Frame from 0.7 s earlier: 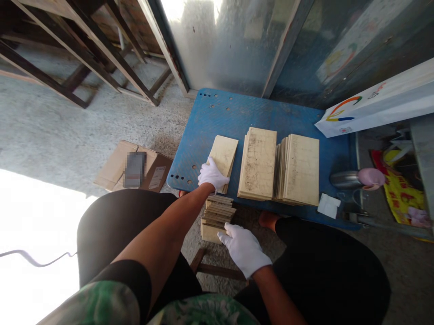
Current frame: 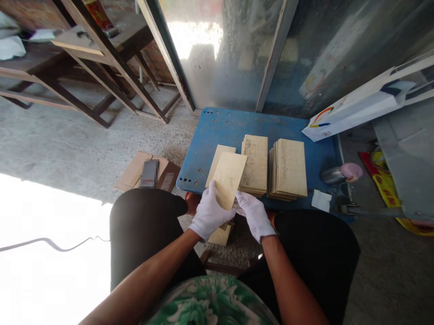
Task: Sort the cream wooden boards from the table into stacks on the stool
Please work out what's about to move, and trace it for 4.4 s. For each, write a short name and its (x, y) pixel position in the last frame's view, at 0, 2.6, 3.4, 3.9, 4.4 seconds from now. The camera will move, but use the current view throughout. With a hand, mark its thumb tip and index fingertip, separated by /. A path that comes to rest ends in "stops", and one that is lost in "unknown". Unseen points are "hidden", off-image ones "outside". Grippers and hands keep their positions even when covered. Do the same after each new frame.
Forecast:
cream wooden board: (229, 179) (223, 237) (219, 237) stops
right hand: (237, 193)/(232, 192) (231, 221)/(236, 225) (225, 221)/(230, 217) (224, 223)/(228, 218) (228, 214)/(231, 210)

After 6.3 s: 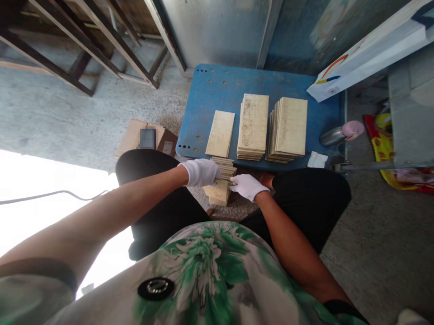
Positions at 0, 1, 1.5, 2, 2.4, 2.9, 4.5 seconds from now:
cream wooden board: (220, 134) (220, 134) (220, 134) (220, 134) (220, 126) (217, 127) (217, 181)
right hand: (230, 189)/(229, 186) (230, 177)/(233, 180) (227, 178)/(229, 176) (223, 180)/(226, 177) (223, 180)/(227, 176) (225, 169)/(228, 168) (217, 179)/(215, 175)

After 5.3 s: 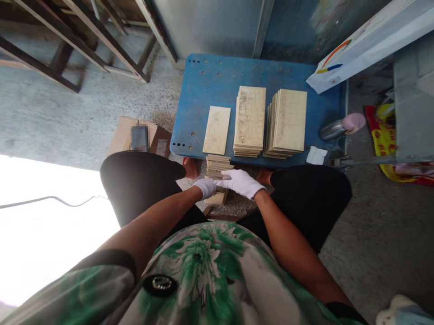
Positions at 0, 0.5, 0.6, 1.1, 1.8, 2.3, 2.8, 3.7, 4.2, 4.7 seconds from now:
cream wooden board: (217, 130) (217, 130) (217, 130) (217, 130) (216, 127) (215, 127) (211, 125) (201, 132) (197, 134) (193, 136)
right hand: (214, 185)/(221, 173) (222, 172)/(225, 171) (223, 171)/(226, 170) (218, 177)/(223, 174) (215, 179)/(221, 175) stops

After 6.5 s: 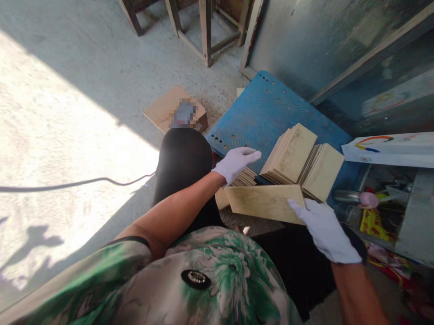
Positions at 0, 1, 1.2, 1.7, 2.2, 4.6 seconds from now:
cream wooden board: (266, 202) (220, 204) (220, 205) (225, 203) (232, 200) (232, 200)
left hand: (263, 154)/(260, 154) (261, 159)/(259, 158) (262, 164)/(261, 163) (272, 168)/(272, 167) (277, 167)/(274, 166) (279, 165)/(277, 159)
right hand: (284, 207)/(279, 202) (220, 202)/(222, 202) (221, 201)/(223, 201) (229, 194)/(229, 190) (271, 186)/(268, 186) (249, 205)/(251, 205)

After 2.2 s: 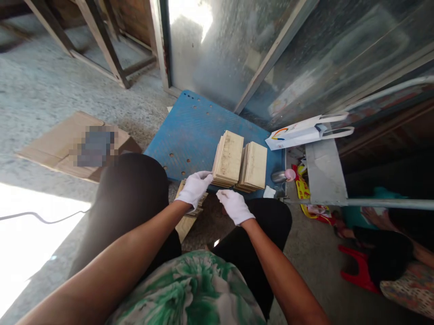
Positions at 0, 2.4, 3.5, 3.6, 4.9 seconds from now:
right hand: (218, 194)/(217, 194) (208, 221)/(211, 219) (188, 231)/(193, 232) (188, 230)/(193, 231) (237, 183)/(236, 187)

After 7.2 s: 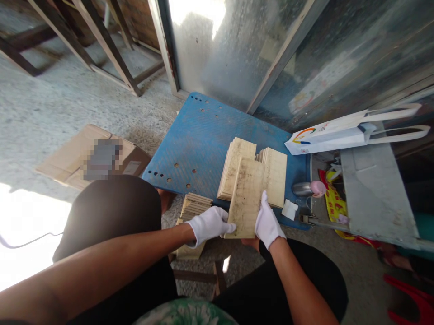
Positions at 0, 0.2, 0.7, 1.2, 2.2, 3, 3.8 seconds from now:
wide stained cream wooden board: (248, 199) (248, 194) (248, 196) (242, 201) (235, 225) (231, 216) (233, 219)
left hand: (239, 229)/(234, 230) (236, 225)/(233, 228) (247, 189)/(246, 179) unknown
right hand: (257, 198)/(244, 203) (255, 200)/(245, 203) (267, 193)/(250, 196) (253, 198)/(257, 186) (244, 228)/(250, 231) (239, 216)/(245, 218) (241, 213)/(245, 213)

